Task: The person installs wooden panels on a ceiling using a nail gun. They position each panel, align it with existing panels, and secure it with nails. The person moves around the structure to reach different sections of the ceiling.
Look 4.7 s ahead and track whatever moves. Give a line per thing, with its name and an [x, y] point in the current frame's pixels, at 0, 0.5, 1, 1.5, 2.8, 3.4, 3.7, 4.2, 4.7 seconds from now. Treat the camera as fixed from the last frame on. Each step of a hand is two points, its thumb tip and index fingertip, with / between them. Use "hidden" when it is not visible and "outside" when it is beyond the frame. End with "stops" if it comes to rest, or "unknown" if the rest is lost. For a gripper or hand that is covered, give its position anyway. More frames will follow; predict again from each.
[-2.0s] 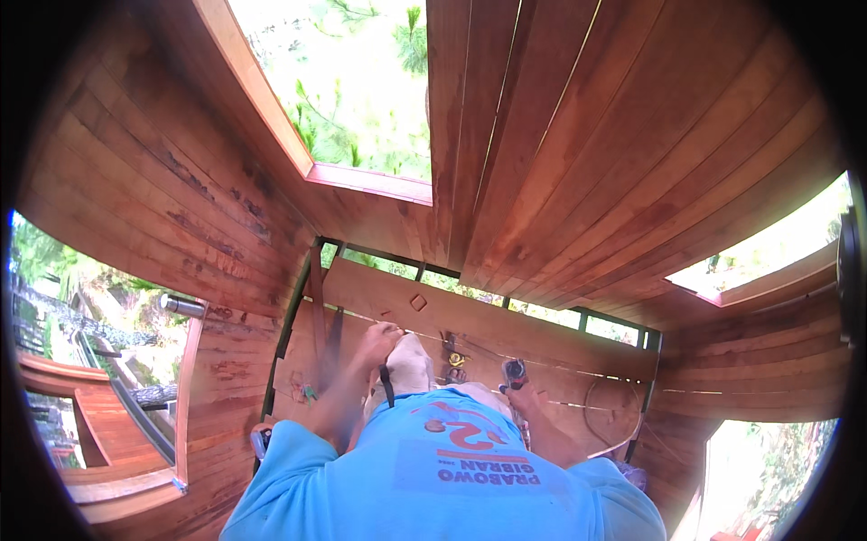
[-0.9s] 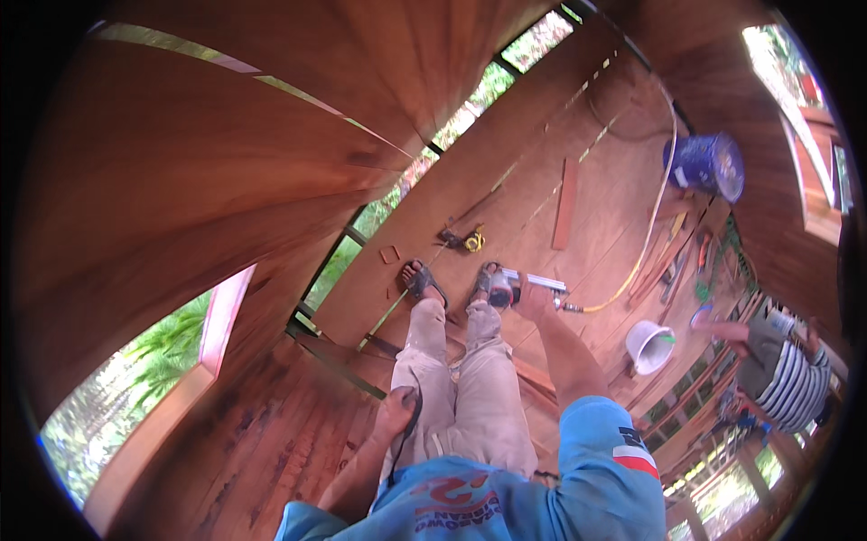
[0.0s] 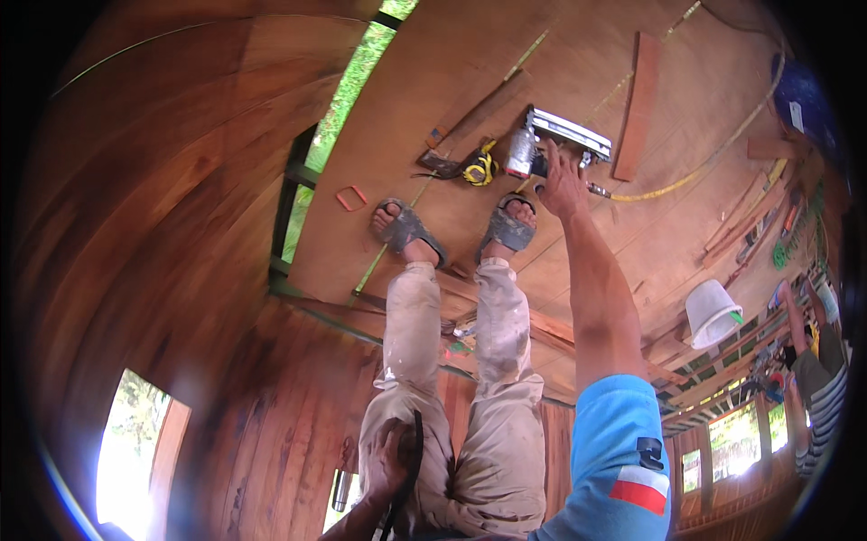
left hand: [415, 449]/[407, 426] [422, 438]/[410, 424] outside unknown
right hand: [542, 185]/[556, 139] [568, 300]/[571, 282] [557, 369]/[553, 349] [515, 419]/[514, 394] outside/[342, 525] unknown

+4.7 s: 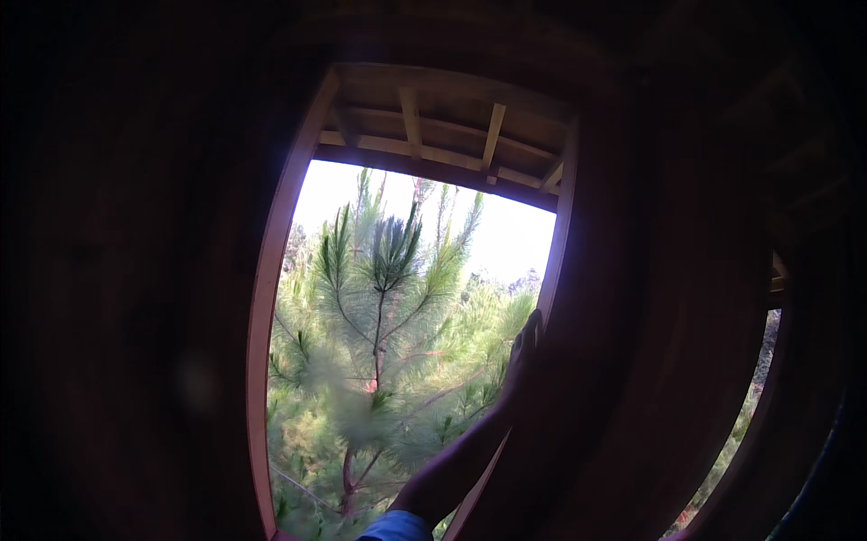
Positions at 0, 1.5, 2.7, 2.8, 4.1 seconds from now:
left hand: [563, 357]/[534, 311] [625, 418]/[612, 401] unknown

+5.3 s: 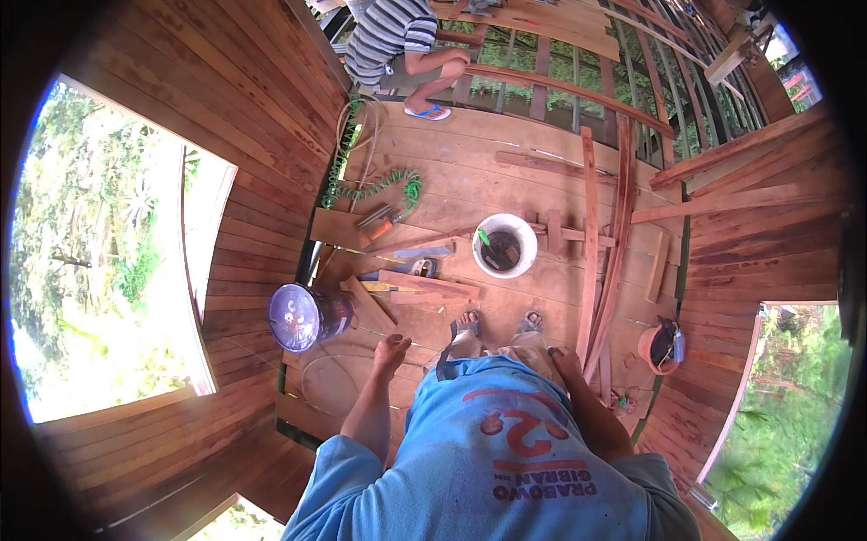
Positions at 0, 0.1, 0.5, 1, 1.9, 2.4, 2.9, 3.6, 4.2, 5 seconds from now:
left hand: [409, 339]/[401, 338] [407, 341]/[399, 339] [407, 338]/[400, 336] [408, 336]/[403, 335] [411, 321]/[405, 319] [409, 328]/[404, 327] [399, 322]/[395, 322] [407, 316]/[407, 323] [416, 324]/[411, 325] [495, 365]/[483, 366]
right hand: [551, 349]/[552, 351] [549, 349]/[551, 351] [549, 347]/[550, 348] [547, 350]/[549, 349] [545, 351]/[545, 353] [543, 353]/[543, 355] [534, 353]/[536, 356] [539, 347]/[540, 351] [554, 329]/[554, 332] [593, 277]/[595, 282]

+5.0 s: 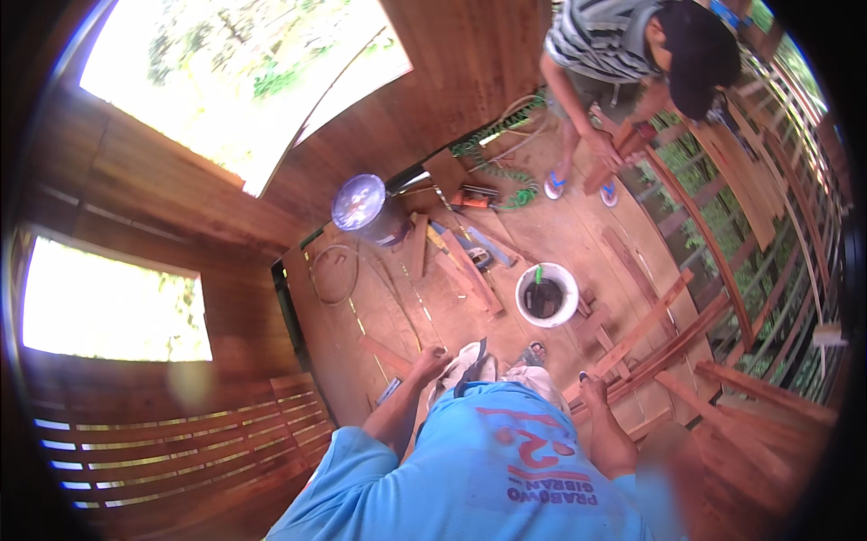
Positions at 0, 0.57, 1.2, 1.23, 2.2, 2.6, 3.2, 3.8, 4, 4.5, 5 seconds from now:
left hand: [450, 357]/[442, 352] [406, 385]/[401, 383] [401, 423]/[400, 425] [403, 423]/[402, 426] [421, 425]/[423, 424] [375, 424]/[383, 428] [405, 387]/[415, 388] [407, 414]/[415, 415] [422, 403]/[430, 405] [368, 358]/[378, 366] [379, 325]/[392, 329]
right hand: [582, 376]/[580, 382] [522, 355]/[522, 352] [497, 345]/[502, 342] [496, 341]/[501, 338] [386, 316]/[394, 315] [370, 318]/[384, 318] [354, 282]/[363, 279] [352, 303]/[356, 301] [358, 286]/[362, 284] [348, 254]/[352, 251] [361, 239]/[366, 234]

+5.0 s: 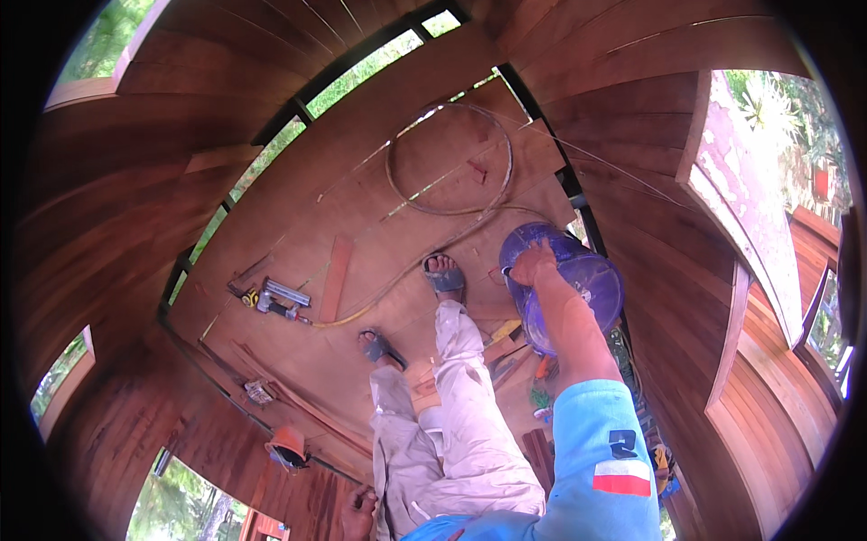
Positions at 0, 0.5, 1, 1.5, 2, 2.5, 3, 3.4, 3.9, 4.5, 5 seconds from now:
large blue bucket with lid: [562, 285] [565, 285] [564, 291] [559, 290] [551, 292] [463, 298] [322, 332] [255, 379] [250, 345] [215, 352] [183, 345]
left hand: [372, 495]/[372, 489] [374, 485]/[371, 478] [370, 485]/[366, 475] [378, 486]/[372, 476] [376, 484]/[368, 472] [356, 479]/[355, 469] [351, 486]/[353, 481] [356, 472]/[361, 470] [342, 478]/[348, 475] [211, 457]/[215, 452] [215, 454]/[219, 452]
right hand: [514, 271]/[524, 263] [523, 270]/[527, 262] [533, 280]/[532, 267] [550, 317]/[559, 300] [555, 326]/[560, 308] [485, 318]/[493, 304] [334, 341]/[334, 324] [266, 383]/[274, 367] [264, 360]/[268, 342] [221, 369]/[226, 355] [187, 361]/[187, 343]

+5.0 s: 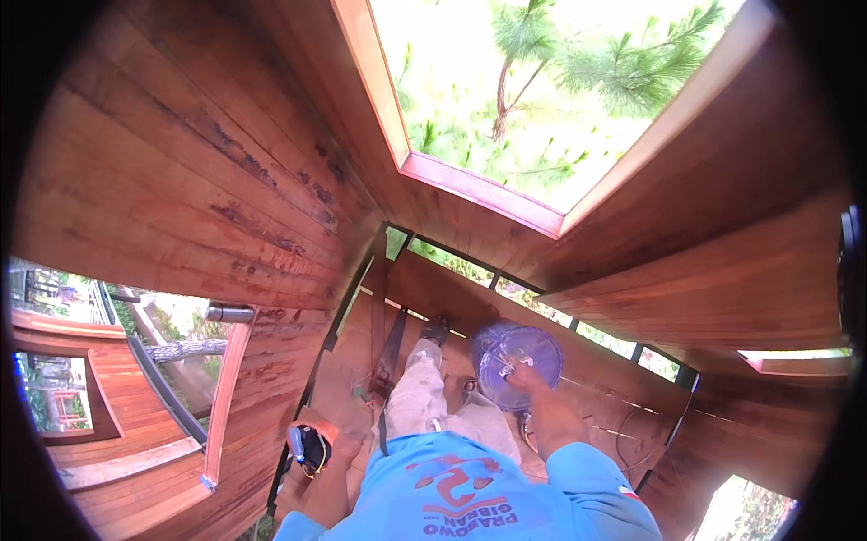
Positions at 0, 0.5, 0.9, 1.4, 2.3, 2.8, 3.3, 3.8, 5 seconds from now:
large blue bucket with lid: [516, 362] [494, 336] [492, 335] [493, 337] [497, 339] [497, 339] [497, 339] hidden hidden
left hand: [365, 432]/[364, 431] [335, 384]/[331, 382] [352, 356]/[349, 349] [615, 186]/[594, 138] [682, 141]/[672, 79] [680, 124]/[665, 76] [530, 399]/[536, 382] [584, 451]/[583, 444] outside
right hand: [509, 376]/[513, 362] [474, 344]/[484, 331] [479, 333]/[482, 329] [583, 313]/[580, 308] [476, 398]/[473, 398] [447, 436]/[441, 436] [461, 495]/[453, 490] [420, 503]/[413, 493] outside/[409, 528]

